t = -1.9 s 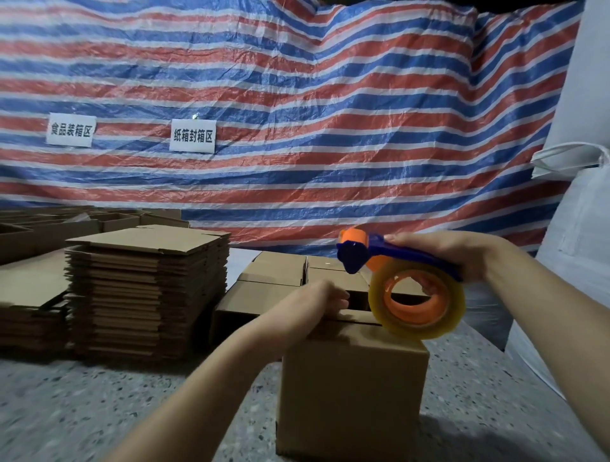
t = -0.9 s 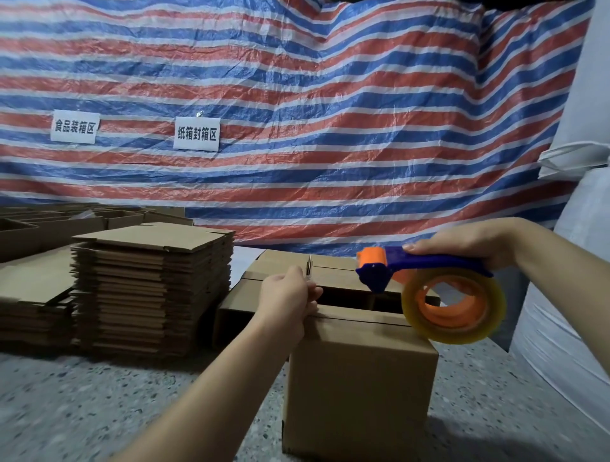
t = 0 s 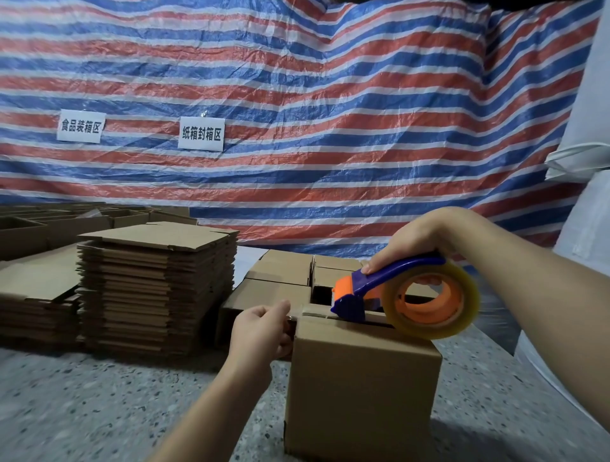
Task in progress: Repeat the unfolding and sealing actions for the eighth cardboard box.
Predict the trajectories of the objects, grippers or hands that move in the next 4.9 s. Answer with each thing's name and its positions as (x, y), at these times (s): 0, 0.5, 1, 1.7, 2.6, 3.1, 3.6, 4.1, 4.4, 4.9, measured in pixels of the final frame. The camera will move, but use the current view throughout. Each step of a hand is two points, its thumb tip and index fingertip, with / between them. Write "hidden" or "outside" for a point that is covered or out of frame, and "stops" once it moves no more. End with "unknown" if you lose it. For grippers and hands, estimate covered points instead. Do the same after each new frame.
blue and orange tape dispenser: (415, 295) (415, 295) (415, 296) (415, 298) (414, 298) (414, 298) (418, 300) (467, 315) (474, 318) (504, 321)
left hand: (287, 302)/(283, 317) (289, 304)/(289, 317) (296, 312)/(294, 339) (303, 310)/(308, 335) (318, 330)/(303, 302) (324, 319)/(323, 300) (333, 322)/(323, 313) (333, 324)/(321, 322) (358, 321)/(348, 300) (394, 358)/(355, 336)
right hand: (361, 270)/(386, 282) (361, 269)/(388, 284) (362, 272)/(387, 286) (362, 271)/(384, 285) (362, 272)/(382, 283) (361, 272)/(381, 282) (365, 271)/(389, 287) (417, 291)/(439, 304) (417, 295)/(435, 309) (446, 296)/(463, 309)

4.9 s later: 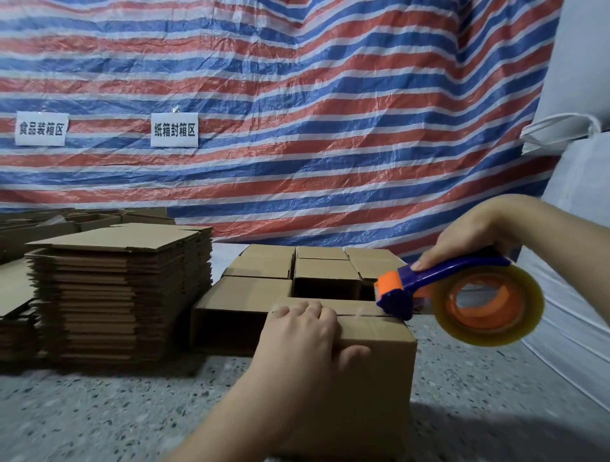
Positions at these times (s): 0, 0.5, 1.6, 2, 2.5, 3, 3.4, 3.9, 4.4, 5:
blue and orange tape dispenser: (469, 297) (486, 305) (523, 313) (516, 349) (440, 359) (473, 368) stops
left hand: (365, 344)/(327, 326) (402, 348)/(363, 286) (415, 349)/(399, 305) (414, 349)/(399, 306) (416, 350)/(402, 306) (414, 349)/(400, 306) (416, 347)/(401, 304) (415, 348)/(400, 305) (409, 346)/(397, 303) (331, 311)/(312, 260)
right hand: (416, 276)/(438, 289) (425, 282)/(453, 297) (465, 297)/(491, 307) (468, 344)/(494, 320) (417, 362)/(448, 368) (425, 296)/(415, 347) (400, 319)/(388, 338) (395, 319)/(376, 338) (416, 327)/(397, 302) (413, 328)/(405, 300)

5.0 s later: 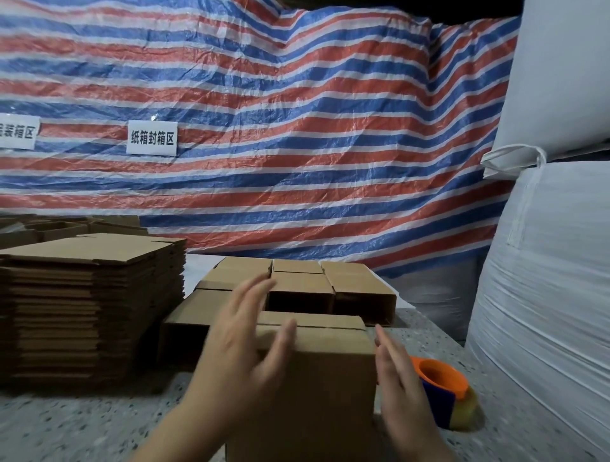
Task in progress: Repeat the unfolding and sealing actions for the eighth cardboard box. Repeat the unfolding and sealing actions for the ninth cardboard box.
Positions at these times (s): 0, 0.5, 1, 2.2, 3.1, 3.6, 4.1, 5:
small brown cardboard box: (301, 389) (306, 375) (310, 370) (300, 328) (298, 327) (298, 327) (298, 327) hidden
small brown cardboard box: (92, 247) (92, 247) (92, 247) (92, 247) (92, 249) (92, 249) (258, 224) (304, 344)
left hand: (298, 326)/(283, 276) (248, 341)/(260, 328) (263, 332)/(267, 350) (278, 326)/(287, 309) (152, 271)/(135, 266) (141, 261)/(141, 260) (197, 154)/(205, 170) (247, 266)/(245, 271)
right hand: (376, 342)/(371, 315) (361, 346)/(353, 341) (346, 322)/(344, 346) (338, 317)/(341, 316) (325, 288)/(320, 303) (315, 289)/(314, 312) (359, 175)/(348, 189) (374, 266)/(359, 287)

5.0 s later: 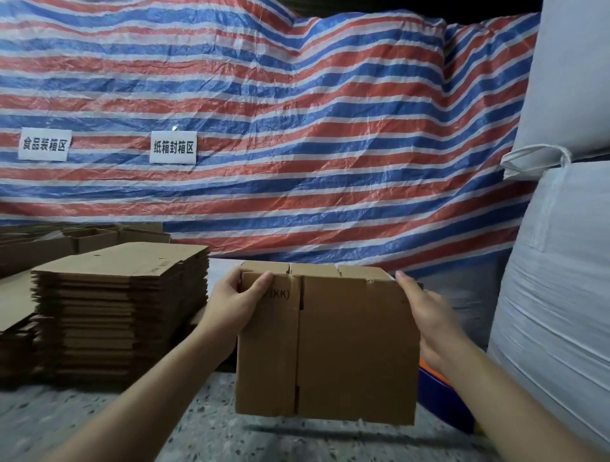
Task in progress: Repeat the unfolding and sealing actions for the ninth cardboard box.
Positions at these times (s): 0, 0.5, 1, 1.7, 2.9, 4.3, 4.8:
small brown cardboard box: (327, 347) (324, 366) (333, 369) (327, 381) (321, 380) (318, 384) (319, 386)
left hand: (272, 271)/(269, 276) (270, 284)/(265, 290) (274, 281)/(276, 289) (268, 293)/(279, 316) (286, 319)/(292, 309) (281, 309)/(291, 313) (279, 315)/(273, 293)
right hand: (395, 271)/(380, 291) (394, 288)/(368, 304) (388, 294)/(377, 324) (400, 303)/(358, 333) (389, 310)/(362, 334) (372, 319)/(347, 332) (362, 322)/(362, 298)

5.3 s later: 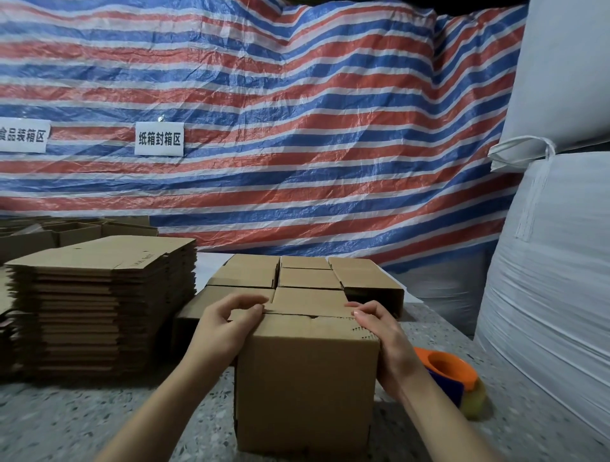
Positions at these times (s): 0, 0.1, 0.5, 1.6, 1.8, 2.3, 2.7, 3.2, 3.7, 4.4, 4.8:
blue and orange tape dispenser: (446, 381) (446, 381) (446, 381) (417, 366) (415, 334) (348, 260) (333, 273) (329, 274) (326, 276) (377, 285) (364, 287)
left hand: (263, 302)/(271, 296) (262, 303)/(272, 300) (333, 309)/(318, 293) (350, 339)/(333, 316) (350, 331)/(335, 314) (311, 286)/(322, 301) (255, 232)/(285, 265) (272, 241)/(280, 243) (268, 275)/(270, 272) (244, 270)/(248, 271) (234, 294)/(237, 306)
right hand: (353, 313)/(349, 318) (351, 312)/(349, 319) (350, 313)/(349, 320) (397, 370)/(429, 380) (397, 323)/(415, 345) (350, 209)/(341, 243) (324, 231)/(329, 261) (314, 232)/(321, 261) (302, 235)/(318, 260) (343, 250)/(360, 274) (320, 260)/(347, 274)

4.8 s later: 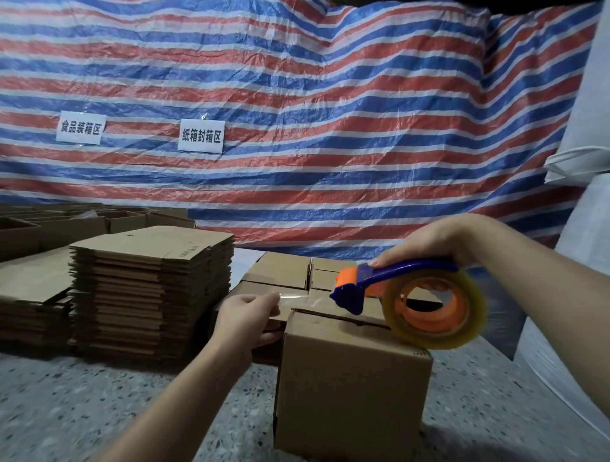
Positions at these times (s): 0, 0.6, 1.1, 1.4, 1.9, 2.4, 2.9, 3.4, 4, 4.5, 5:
blue and orange tape dispenser: (419, 300) (415, 300) (413, 301) (414, 302) (414, 301) (414, 301) (413, 301) (414, 300) (460, 321) (459, 326) (508, 337)
left hand: (277, 293)/(279, 306) (284, 298)/(280, 315) (289, 310)/(290, 336) (289, 310)/(289, 343) (289, 309)/(294, 340) (293, 334)/(299, 347) (351, 332)/(315, 291) (353, 350)/(317, 305) (353, 352)/(322, 305) (396, 367)/(358, 328) (394, 364)/(358, 328)
right hand: (370, 267)/(393, 284) (364, 271)/(386, 284) (363, 271)/(383, 285) (363, 268)/(384, 286) (364, 270)/(382, 287) (362, 269)/(381, 287) (360, 269)/(376, 281) (363, 270)/(389, 286) (408, 296)/(432, 315) (408, 296)/(430, 316) (452, 306)/(474, 325)

